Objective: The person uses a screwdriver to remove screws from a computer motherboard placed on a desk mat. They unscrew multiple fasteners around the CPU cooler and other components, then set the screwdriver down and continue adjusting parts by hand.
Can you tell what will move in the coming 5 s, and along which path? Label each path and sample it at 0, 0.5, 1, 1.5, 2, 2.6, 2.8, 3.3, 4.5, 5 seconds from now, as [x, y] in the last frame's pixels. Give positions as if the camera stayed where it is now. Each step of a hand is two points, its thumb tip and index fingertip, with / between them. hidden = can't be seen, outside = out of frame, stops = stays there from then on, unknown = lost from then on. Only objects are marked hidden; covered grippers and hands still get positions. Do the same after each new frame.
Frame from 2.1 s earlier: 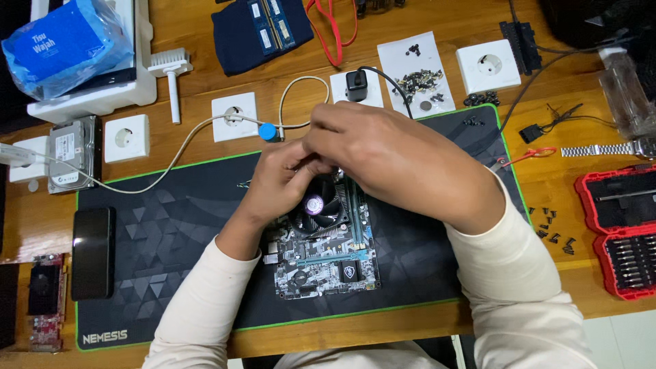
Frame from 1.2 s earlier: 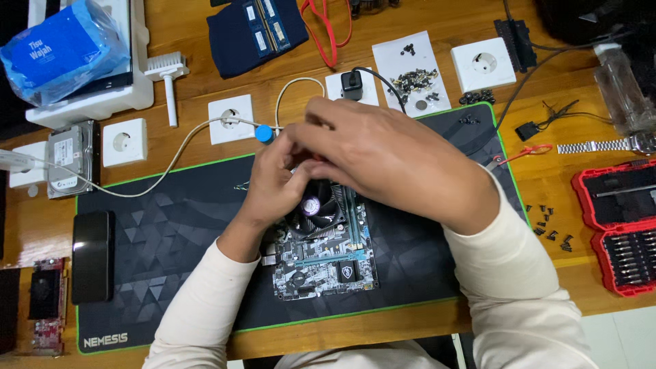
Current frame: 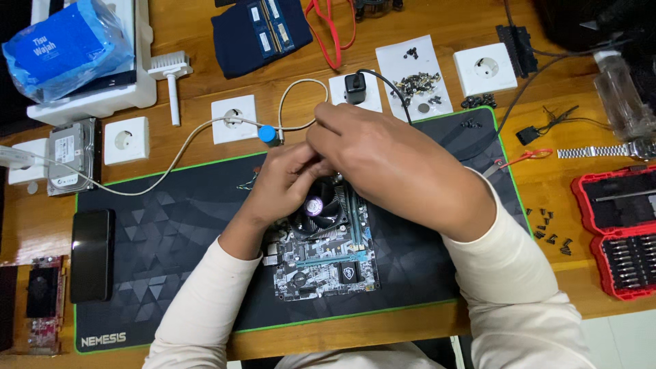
left hand: [328, 162]/[324, 169] [336, 170]/[321, 155] [326, 165]/[318, 173] [318, 163]/[325, 156] [323, 168]/[320, 167] [331, 174]/[316, 174] [330, 167]/[325, 176] [339, 167]/[325, 160] [328, 170]/[316, 161] [322, 167]/[315, 175]
right hand: [333, 153]/[338, 163] [283, 175]/[329, 153] [320, 160]/[328, 159] [282, 166]/[337, 159] [319, 165]/[337, 156] [301, 192]/[318, 155] [338, 158]/[347, 165] [298, 161]/[333, 155] [283, 174]/[332, 155] [327, 151]/[339, 163]

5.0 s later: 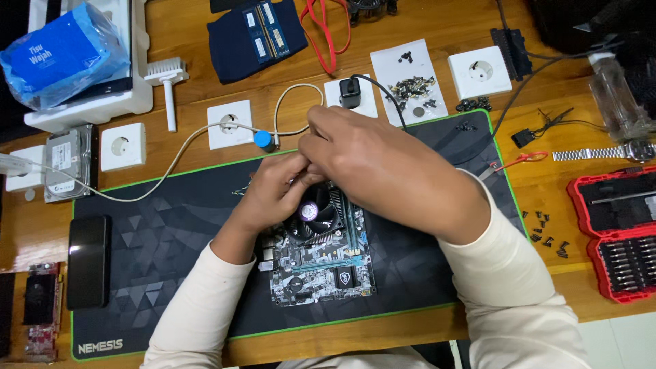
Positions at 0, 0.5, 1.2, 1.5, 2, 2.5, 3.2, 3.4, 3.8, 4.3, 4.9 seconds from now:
motherboard with black CPU cooler: [315, 234] [315, 234] [315, 234] [315, 234] [315, 234] [313, 235] [302, 237] [294, 230] [291, 228] [288, 222] [290, 222]
red and black screwdriver: hidden hidden hidden hidden [312, 161] [322, 157] [339, 150] [336, 170] [337, 187] [332, 218] [341, 224]
left hand: [317, 173]/[310, 180] [332, 174]/[314, 164] [320, 180]/[314, 183] [331, 176]/[328, 154] [310, 172]/[319, 153] [327, 197]/[325, 174] [313, 245]/[324, 189] [294, 249]/[332, 190] [319, 252]/[314, 198] [329, 240]/[338, 201] [330, 235]/[330, 230]
right hand: [321, 157]/[333, 169] [287, 147]/[321, 158] [314, 171]/[325, 163] [290, 174]/[322, 163] [302, 187]/[298, 155] [308, 173]/[334, 161] [319, 163]/[352, 150] [325, 184]/[355, 173] [334, 189]/[350, 182] [336, 223]/[347, 220] [338, 227]/[356, 220]

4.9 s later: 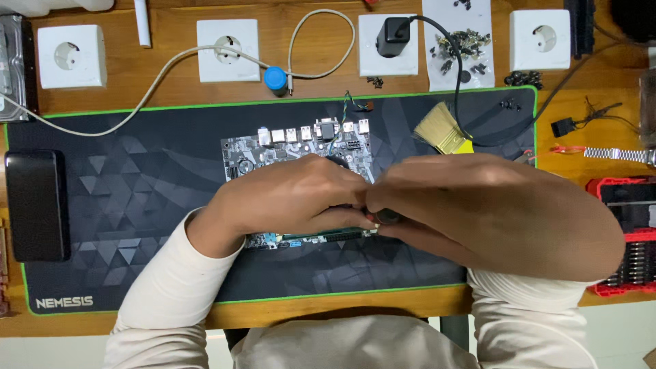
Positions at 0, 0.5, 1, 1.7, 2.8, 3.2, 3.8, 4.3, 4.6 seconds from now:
red and black screwdriver: [383, 215] [381, 224] [378, 226] [368, 229] [362, 230] [359, 231] [367, 226] hidden hidden
left hand: [369, 227]/[364, 217] [364, 236]/[362, 224] [367, 239]/[366, 226] [360, 225]/[370, 223] [372, 222]/[371, 218] [374, 248]/[374, 227] [372, 221]/[371, 212] [395, 254]/[383, 230] [382, 226]/[369, 224]
right hand: [384, 222]/[404, 216] [379, 232]/[408, 231] [379, 248]/[383, 235] [416, 237]/[399, 250] [402, 274]/[372, 237] [372, 240]/[400, 236] [365, 272]/[367, 229] [383, 238]/[410, 247] [353, 211]/[406, 224]

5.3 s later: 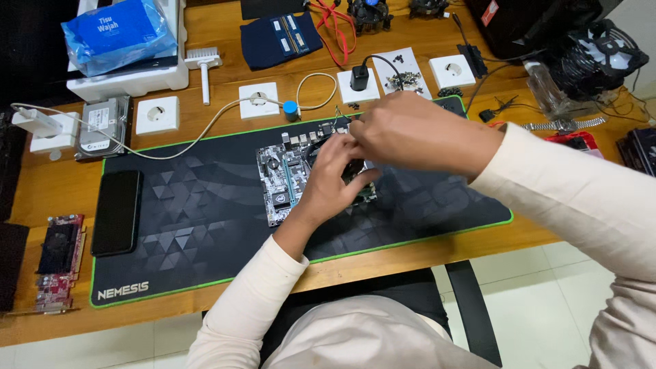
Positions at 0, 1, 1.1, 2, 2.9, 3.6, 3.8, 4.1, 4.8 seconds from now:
left hand: [379, 169]/[370, 156] [376, 174]/[373, 156] [376, 166]/[368, 162] [307, 135]/[311, 127] [302, 134]/[304, 129] [300, 134]/[306, 134] [303, 143]/[305, 141] [308, 135]/[301, 131] [308, 131]/[309, 127]
right hand: [361, 148]/[377, 142] [369, 147]/[381, 141] [364, 150]/[384, 149] [303, 118]/[317, 114] [298, 118]/[304, 113] [306, 121]/[310, 113] [292, 119]/[311, 108] [280, 116]/[314, 107] [307, 110]/[310, 101]

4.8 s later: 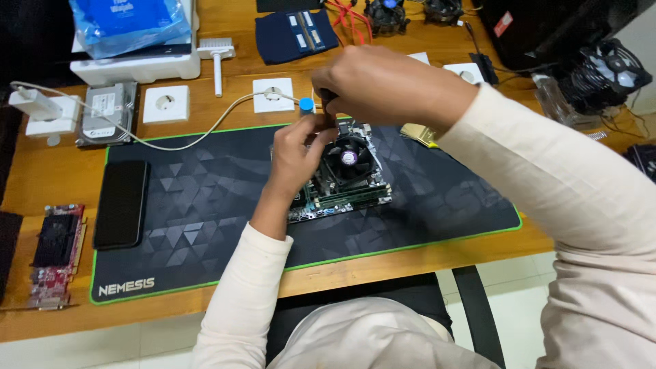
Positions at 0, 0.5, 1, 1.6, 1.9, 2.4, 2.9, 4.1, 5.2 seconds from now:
red and black screwdriver: [328, 100] [387, 147] [387, 147] [388, 149] [389, 154] hidden hidden [385, 156] [384, 152]
left hand: [333, 130]/[333, 126] [384, 169]/[386, 159] [383, 170]/[384, 162] [386, 168]/[387, 161] [388, 166]/[385, 160] [383, 169]/[389, 158] [391, 162]/[380, 153] [377, 166]/[386, 152] [388, 169]/[391, 151]
right hand: [336, 109]/[340, 99] [393, 152]/[399, 144] [396, 152]/[399, 143] [404, 151]/[395, 145] [409, 143]/[393, 145] [396, 136]/[404, 140] [382, 149]/[399, 142] [408, 146]/[408, 145] [394, 150]/[399, 141]

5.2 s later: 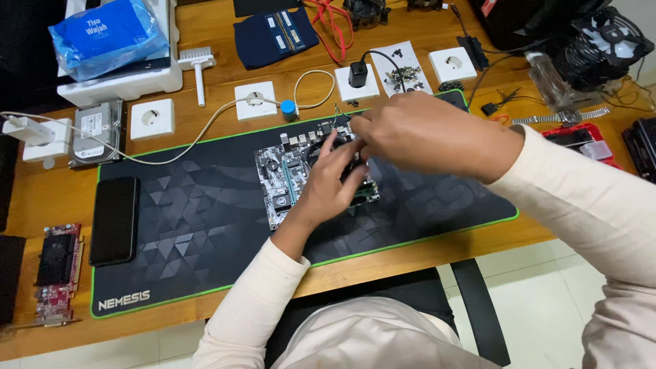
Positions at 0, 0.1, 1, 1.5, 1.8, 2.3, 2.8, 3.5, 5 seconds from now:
left hand: [369, 167]/[371, 149] [381, 173]/[372, 152] [379, 174]/[373, 155] [376, 158]/[373, 151] [368, 163]/[368, 150] [381, 162]/[370, 163] [365, 158]/[368, 144] [378, 157]/[377, 148] [375, 168]/[373, 161]
right hand: [370, 147]/[375, 138] [362, 149]/[376, 141] [379, 143]/[381, 141] [364, 144]/[391, 146] [387, 146]/[372, 137] [370, 160]/[387, 147] [385, 144]/[377, 139] [361, 145]/[393, 146] [358, 150]/[382, 144]

